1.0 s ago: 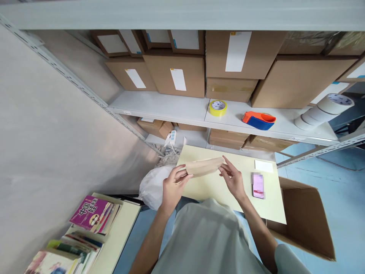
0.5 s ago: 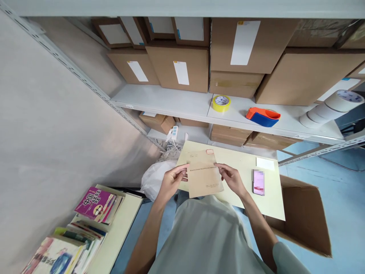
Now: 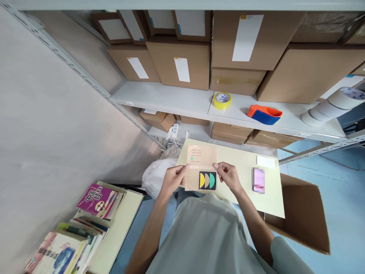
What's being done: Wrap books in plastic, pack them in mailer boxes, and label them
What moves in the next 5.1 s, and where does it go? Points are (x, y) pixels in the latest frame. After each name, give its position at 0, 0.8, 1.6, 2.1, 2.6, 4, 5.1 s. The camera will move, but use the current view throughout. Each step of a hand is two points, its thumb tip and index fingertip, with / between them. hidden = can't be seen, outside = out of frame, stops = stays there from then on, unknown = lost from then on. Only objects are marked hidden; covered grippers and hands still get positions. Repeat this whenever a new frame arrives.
tan book with colorful semicircles on the cover: (201, 168) (199, 164) (204, 168) (196, 171) (192, 154) (189, 153) (189, 153)
left hand: (190, 166)/(186, 179) (196, 167)/(192, 158) (190, 167)/(188, 162) (189, 172)/(188, 169) (181, 162)/(183, 155) (152, 174)/(151, 175) (134, 181)/(139, 182)
right hand: (214, 164)/(216, 173) (208, 169)/(207, 162) (217, 167)/(213, 166) (205, 168)/(204, 168) (196, 158)/(199, 157) (165, 168)/(169, 169) (167, 168)/(168, 166)

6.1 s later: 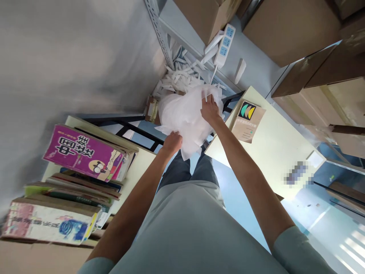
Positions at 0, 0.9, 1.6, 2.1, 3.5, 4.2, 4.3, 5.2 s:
translucent white plastic wrapping sheet: hidden (191, 124) (209, 124) (251, 127) (298, 177) (268, 153) (268, 150) (261, 144)
right hand: (200, 107)/(202, 94) (198, 124)/(195, 125) (236, 129)/(241, 116) (278, 147)/(276, 155) (352, 214)/(339, 214) (294, 163)/(289, 160) (292, 161)/(288, 157) (269, 160)/(278, 153)

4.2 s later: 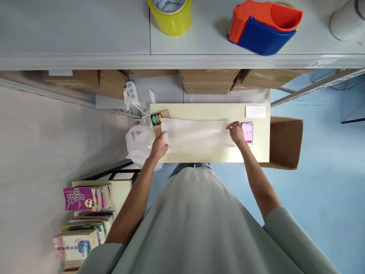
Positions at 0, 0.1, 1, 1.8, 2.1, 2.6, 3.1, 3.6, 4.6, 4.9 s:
tan book with colorful semicircles on the cover: (160, 122) (160, 122) (160, 122) (160, 122) (160, 122) (161, 124) (141, 122) (212, 130) (208, 129) (207, 129)
translucent white plastic wrapping sheet: (197, 135) (198, 133) (195, 131) (195, 132) (193, 132) (194, 130) (195, 131) (186, 131) stops
left hand: (166, 145)/(167, 131) (168, 142)/(168, 129) (168, 140)/(166, 128) (182, 138)/(174, 124) (173, 135)/(164, 124) (162, 134)/(158, 136) (136, 129)/(132, 132) (206, 136)/(201, 138) (202, 135)/(199, 137) (201, 134)/(198, 137)
right hand: (230, 129)/(226, 129) (229, 128)/(226, 127) (209, 140)/(218, 128) (208, 137)/(216, 126) (200, 138)/(209, 126) (165, 146)/(169, 132) (166, 138)/(170, 130) (222, 135)/(218, 136) (225, 129)/(225, 129) (223, 128)/(224, 130)

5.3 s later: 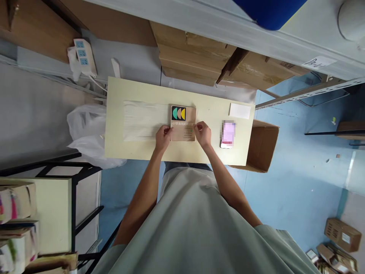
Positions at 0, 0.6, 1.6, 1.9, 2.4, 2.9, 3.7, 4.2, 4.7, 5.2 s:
tan book with colorful semicircles on the cover: (183, 123) (181, 122) (180, 122) (179, 123) (165, 123) (156, 125) (161, 124) (164, 125) (144, 125) (144, 128)
translucent white plastic wrapping sheet: (156, 122) (154, 121) (152, 121) (150, 123) (144, 124) (147, 125) (155, 123) (159, 123) (146, 125) (145, 129)
left hand: (173, 128)/(171, 131) (187, 134)/(171, 125) (201, 136)/(196, 127) (193, 138)/(193, 129) (161, 141)/(161, 137) (149, 139)/(153, 143) (147, 134)/(151, 123) (156, 134)/(160, 125) (131, 131)/(135, 126) (131, 136)/(134, 127)
right hand: (195, 125)/(195, 127) (189, 125)/(187, 121) (194, 121)/(187, 116) (195, 122)/(186, 117) (173, 118)/(167, 107) (151, 119)/(151, 106) (171, 131)/(174, 126) (169, 129)/(173, 126) (131, 133)/(140, 129) (160, 136)/(161, 127)

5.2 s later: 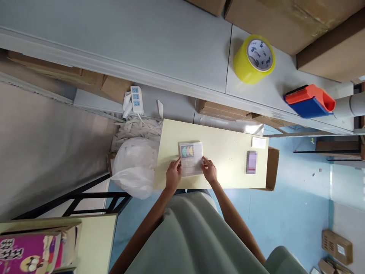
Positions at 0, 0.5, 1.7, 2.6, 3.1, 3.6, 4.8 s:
tan book with colorful semicircles on the cover: (191, 158) (178, 143) stops
translucent white plastic wrapping sheet: (192, 159) (179, 144) stops
left hand: (181, 166)/(182, 158) (165, 150)/(167, 143) outside outside outside unknown
right hand: (202, 165)/(201, 156) (189, 151)/(189, 144) (176, 268)/(176, 247) outside outside outside (264, 267)/(261, 238)

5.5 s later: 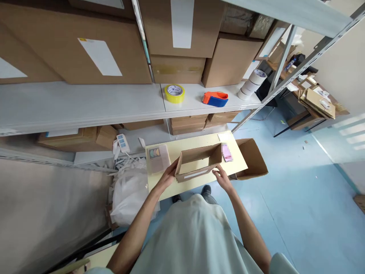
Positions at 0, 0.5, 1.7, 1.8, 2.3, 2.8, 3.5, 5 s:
brown cardboard mailer box with white label: (198, 163) (208, 156) (212, 148) (210, 149) (204, 153) (206, 149) (205, 153) (208, 142)
left hand: (181, 166)/(184, 156) (183, 157)/(184, 157) (188, 156)/(187, 149) (185, 156)/(184, 152) (184, 163)/(183, 161) (195, 159)/(192, 157) (187, 164)/(180, 161) (195, 161)/(185, 144)
right hand: (213, 169)/(210, 164) (217, 151)/(213, 151) (221, 151)/(219, 149) (220, 152)/(217, 150) (218, 154)/(217, 153) (210, 152)/(214, 155) (211, 155)/(215, 155) (212, 156)/(212, 139)

